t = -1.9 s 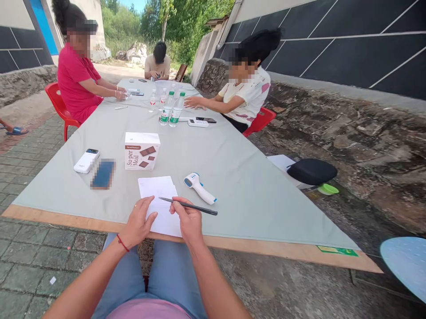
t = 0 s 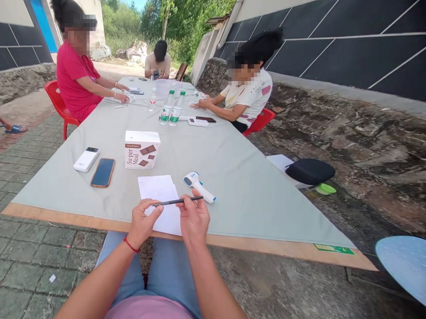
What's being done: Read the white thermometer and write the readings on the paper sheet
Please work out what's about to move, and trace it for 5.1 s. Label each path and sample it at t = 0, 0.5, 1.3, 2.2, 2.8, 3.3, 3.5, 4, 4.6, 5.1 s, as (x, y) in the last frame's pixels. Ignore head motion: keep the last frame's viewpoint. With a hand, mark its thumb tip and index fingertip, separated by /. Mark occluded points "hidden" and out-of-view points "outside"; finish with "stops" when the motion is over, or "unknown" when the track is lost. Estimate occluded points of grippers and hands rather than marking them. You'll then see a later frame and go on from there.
black pen: (176, 201) (186, 193) (153, 179) (152, 181) (153, 181) (153, 181) (153, 180) (154, 181) (161, 183) (202, 187)
left hand: (162, 206)/(162, 204) (157, 218)/(157, 201) (163, 216)/(150, 195) (156, 211)/(147, 194) (157, 210)/(148, 194) (156, 210)/(148, 194) (156, 210)/(148, 194) (156, 211)/(148, 194) (156, 210)/(148, 195) (146, 202)/(145, 191)
right hand: (186, 196)/(191, 190) (174, 188)/(172, 187) (147, 183)/(148, 185) (147, 185)/(147, 187) (148, 184)/(148, 187) (148, 185)/(148, 187) (148, 185)/(149, 187) (149, 185)/(150, 187) (158, 178)/(157, 176) (193, 183)/(200, 180)

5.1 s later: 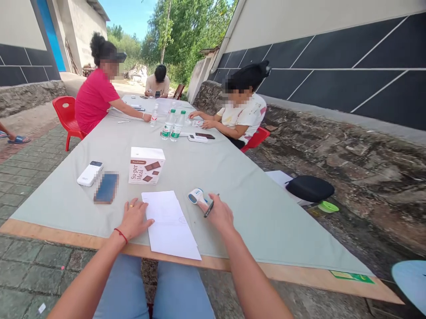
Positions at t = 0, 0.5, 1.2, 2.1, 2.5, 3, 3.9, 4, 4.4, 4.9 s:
black pen: (211, 206) (208, 208) (196, 207) (194, 218) (194, 218) (194, 218) (194, 218) (194, 218) (194, 218) hidden
white infrared thermometer: (200, 200) (199, 198) (186, 198) (196, 197) (191, 187) (169, 196) (171, 195) (171, 195) (169, 194) (183, 195)
Super Meal box: (146, 166) (146, 166) (146, 166) (146, 164) (152, 170) (155, 188) (156, 187) (156, 187) (155, 187) (146, 177)
left hand: (152, 220)/(150, 207) (146, 213)/(146, 202) (148, 209)/(148, 201) (143, 175)/(137, 161) (144, 174)/(137, 170) (149, 190)/(144, 183) (151, 198)/(143, 180) (150, 197)/(143, 181) (150, 195)/(143, 183) (142, 187)/(135, 178)
right hand: (199, 200)/(205, 196) (198, 202)/(202, 198) (189, 206)/(190, 199) (199, 204)/(198, 202) (184, 192)/(178, 199) (160, 195)/(161, 204) (163, 196)/(162, 204) (163, 195)/(162, 204) (161, 195)/(161, 202) (173, 197)/(168, 201)

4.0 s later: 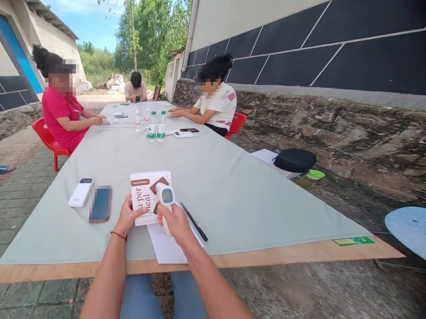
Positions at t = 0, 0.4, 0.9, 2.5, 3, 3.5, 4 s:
black pen: (194, 222) (194, 222) hidden (196, 223) (178, 212) (174, 212) (168, 211)
white infrared thermometer: (166, 204) (164, 204) (174, 206) (213, 213) stops
Super Meal box: (150, 198) (149, 197) (138, 189) hidden (142, 178) stops
left hand: (148, 209)/(138, 192) (147, 207)/(138, 194) (137, 199)/(129, 191) unknown
right hand: (159, 204)/(160, 214) (156, 205)/(159, 212) (166, 208)/(163, 213) (196, 214)/(196, 208) (174, 207)/(171, 199) (157, 214)/(155, 211) (154, 214)/(156, 216)

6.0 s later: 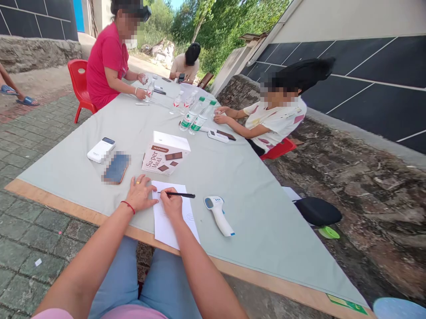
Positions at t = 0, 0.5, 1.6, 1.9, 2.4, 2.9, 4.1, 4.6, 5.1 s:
white infrared thermometer: (218, 214) (218, 214) (218, 214) (218, 214) (214, 204) (216, 200) (188, 181) stops
Super Meal box: (165, 154) (165, 154) (165, 154) (165, 154) (165, 154) hidden (174, 168) stops
left hand: (156, 202)/(156, 192) (156, 202)/(156, 192) (156, 202)/(156, 192) (155, 202)/(155, 192) (152, 181)/(143, 169) unknown
right hand: (163, 192)/(163, 194) (162, 192)/(162, 194) (171, 189)/(169, 188) (184, 193)/(181, 185) (209, 208)/(221, 206) (211, 203)/(211, 202) (178, 182)/(177, 182) stops

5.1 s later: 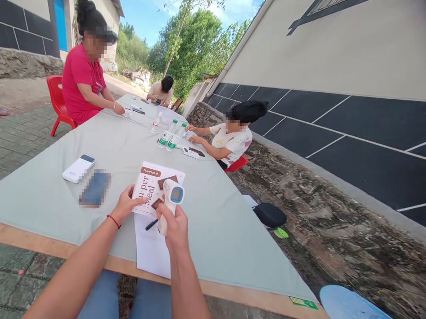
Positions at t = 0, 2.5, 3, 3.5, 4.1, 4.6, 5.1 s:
black pen: (153, 223) (153, 223) (153, 223) (168, 220) (185, 216) (162, 214) (161, 215)
white infrared thermometer: (170, 203) (202, 235) stops
Super Meal box: (155, 189) (148, 173) stops
left hand: (149, 199)/(141, 186) (128, 187)/(125, 172) (128, 187)/(123, 174) (135, 196)/(135, 194) (139, 223)/(143, 211) stops

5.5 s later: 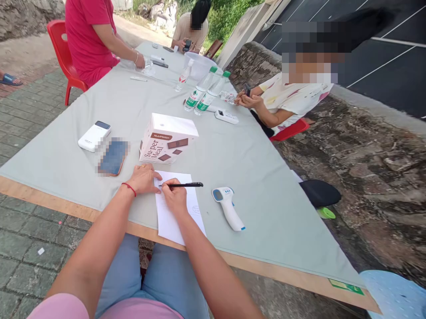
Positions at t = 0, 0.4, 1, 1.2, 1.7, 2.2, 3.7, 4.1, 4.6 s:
right hand: (164, 186)/(164, 187) (164, 185)/(164, 187) (166, 185)/(166, 187) (165, 185)/(165, 187) (166, 185)/(167, 187) (191, 185)/(187, 176) (123, 259)/(123, 268) (131, 277)/(135, 288) (134, 249)/(124, 246)

